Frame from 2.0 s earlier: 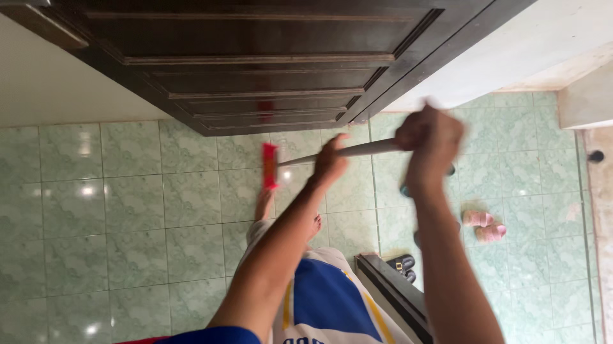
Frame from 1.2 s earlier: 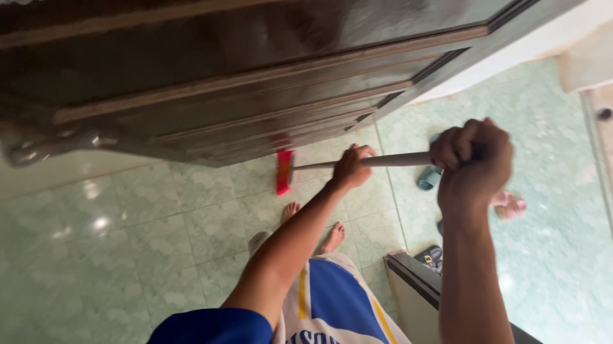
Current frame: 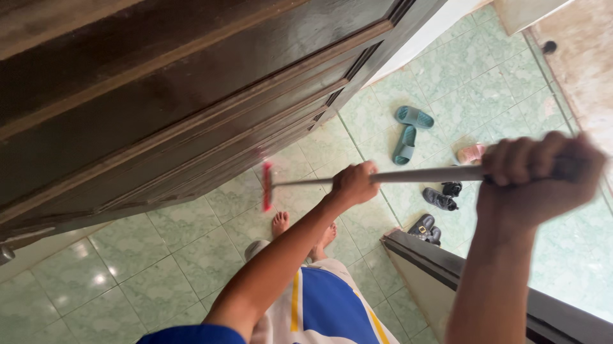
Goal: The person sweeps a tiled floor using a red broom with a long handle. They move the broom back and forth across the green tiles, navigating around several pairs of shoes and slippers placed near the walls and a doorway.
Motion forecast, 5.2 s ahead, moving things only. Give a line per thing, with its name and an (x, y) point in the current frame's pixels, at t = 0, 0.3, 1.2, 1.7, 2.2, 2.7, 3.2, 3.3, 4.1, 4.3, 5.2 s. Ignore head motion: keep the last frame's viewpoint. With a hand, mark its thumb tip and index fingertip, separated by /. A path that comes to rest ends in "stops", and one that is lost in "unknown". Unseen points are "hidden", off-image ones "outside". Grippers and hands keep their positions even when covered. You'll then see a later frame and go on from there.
red broom with long grey handle: (381, 177) (371, 184) (392, 190) (431, 227) (457, 214) (494, 238) (572, 272) (570, 271) (504, 162) (454, 140) (450, 107)
left hand: (376, 179)/(375, 175) (360, 182)/(366, 179) (376, 185)/(384, 179) (414, 225)/(414, 218) (430, 211)/(419, 202) (453, 230)/(440, 220) (529, 268)/(505, 254) (525, 263)/(504, 252) (473, 164)/(470, 160) (425, 150)/(425, 144) (423, 123)/(422, 107)
right hand: (579, 145)/(539, 181) (482, 158)/(466, 189) (504, 172)/(493, 202) outside/(609, 267) outside outside outside outside outside outside (612, 32)/(595, 67)

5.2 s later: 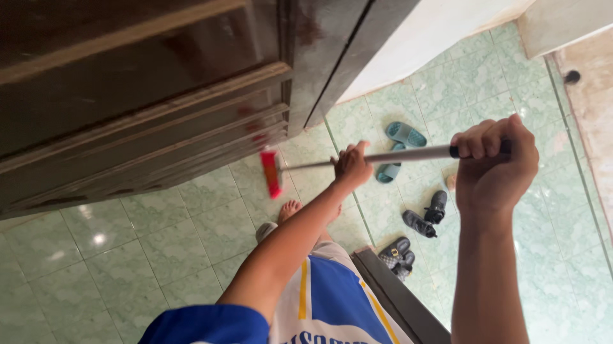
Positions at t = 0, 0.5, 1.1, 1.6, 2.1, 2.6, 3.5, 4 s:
red broom with long grey handle: (375, 158) (457, 134) (397, 164) (460, 132) (373, 176) (453, 154) (383, 154) (380, 174)
left hand: (366, 162)/(367, 145) (444, 139)/(448, 119) (379, 172)/(383, 167) (435, 136)/(437, 134) (354, 178)/(357, 172) (430, 152)/(433, 149) (380, 152)/(381, 150) (378, 168)/(378, 156)
right hand: (520, 121)/(499, 156) outside (533, 117)/(523, 154) outside (501, 127)/(490, 169) outside (529, 122)/(496, 158) (502, 136)/(488, 182)

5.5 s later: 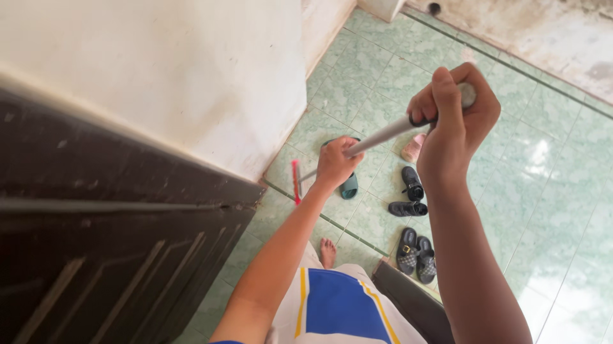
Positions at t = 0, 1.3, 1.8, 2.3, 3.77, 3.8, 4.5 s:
red broom with long grey handle: (358, 148) (434, 150) (452, 182) (445, 187) (301, 132) (298, 132) (302, 113)
left hand: (362, 152)/(357, 146) (426, 173)/(422, 171) (437, 194)/(435, 191) (432, 198)/(431, 196) (325, 148)/(314, 160) (323, 148)/(312, 160) (319, 129)/(315, 133)
right hand: (445, 72)/(440, 104) (543, 87)/(525, 105) (566, 146)/(536, 171) (559, 158)/(528, 180) (328, 1)/(322, 64) outside/(320, 64) (319, 20)/(313, 61)

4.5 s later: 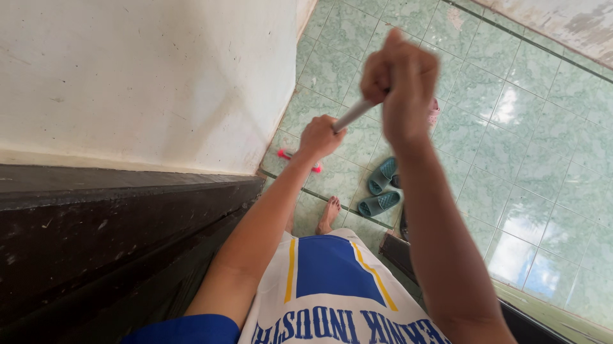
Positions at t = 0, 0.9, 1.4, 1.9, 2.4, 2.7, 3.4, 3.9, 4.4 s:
red broom with long grey handle: (342, 123) (414, 135) (397, 142) (362, 113) (383, 126) (345, 109) (324, 111) (328, 95) (305, 85)
left hand: (345, 128)/(339, 131) (415, 146)/(408, 150) (397, 153)/(389, 158) (357, 123)/(350, 126) (381, 135)/(379, 136) (343, 121)/(347, 109) (325, 125)/(326, 107) (331, 107)/(332, 97) (308, 103)/(299, 70)
right hand: (401, 37)/(388, 83) (470, 62)/(486, 103) (426, 93)/(447, 113) (414, 48)/(421, 79) (444, 28)/(446, 74) (408, 24)/(409, 65) (362, 16)/(363, 64) outside/(393, 37) (309, 4)/(323, 36)

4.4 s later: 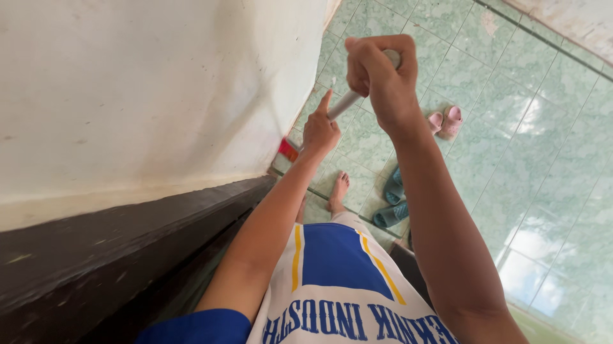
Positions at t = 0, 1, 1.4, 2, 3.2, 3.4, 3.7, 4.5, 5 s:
red broom with long grey handle: (336, 111) (414, 47) (380, 76) (384, 57) (357, 61) (377, 56) (358, 85) (381, 90) (434, 66)
left hand: (334, 121)/(328, 87) (390, 73)/(380, 37) (366, 95)/(357, 93) (372, 81)/(360, 85) (349, 78)/(347, 65) (369, 75)/(366, 77) (350, 103)/(349, 99) (376, 106)/(373, 108) (418, 82)/(412, 83)
right hand: (358, 43)/(369, 78) outside outside outside outside outside outside/(427, 6) outside/(486, 1) outside/(575, 3)

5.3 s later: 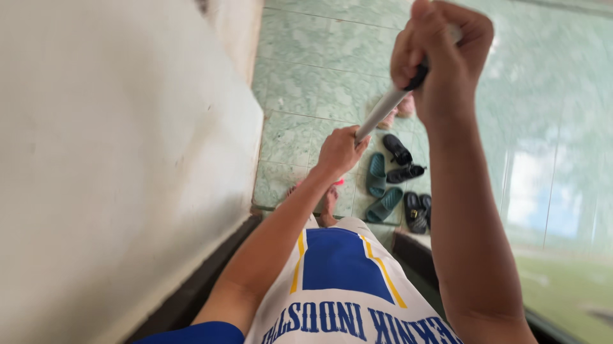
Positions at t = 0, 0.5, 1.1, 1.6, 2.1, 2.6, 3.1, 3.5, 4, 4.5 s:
red broom with long grey handle: (364, 132) (352, 113) (415, 178) (407, 160) (399, 178) (400, 169) (414, 176) (400, 125) (461, 105) (467, 41)
left hand: (369, 137)/(363, 140) (352, 120)/(352, 119) (412, 191)/(406, 192) (396, 171)/(392, 170) (393, 189)/(390, 189) (393, 177)/(391, 170) (403, 184)/(403, 181) (390, 135)/(389, 130) (436, 129)/(436, 127) (432, 64)/(429, 61)
right hand: (429, 3)/(424, 68) (396, 47)/(400, 108) (519, 99)/(489, 143) (533, 101)/(492, 148) (489, 118)/(476, 173) (554, 131)/(508, 180) (551, 142)/(504, 182) (569, 81)/(504, 129) outside/(600, 41) outside

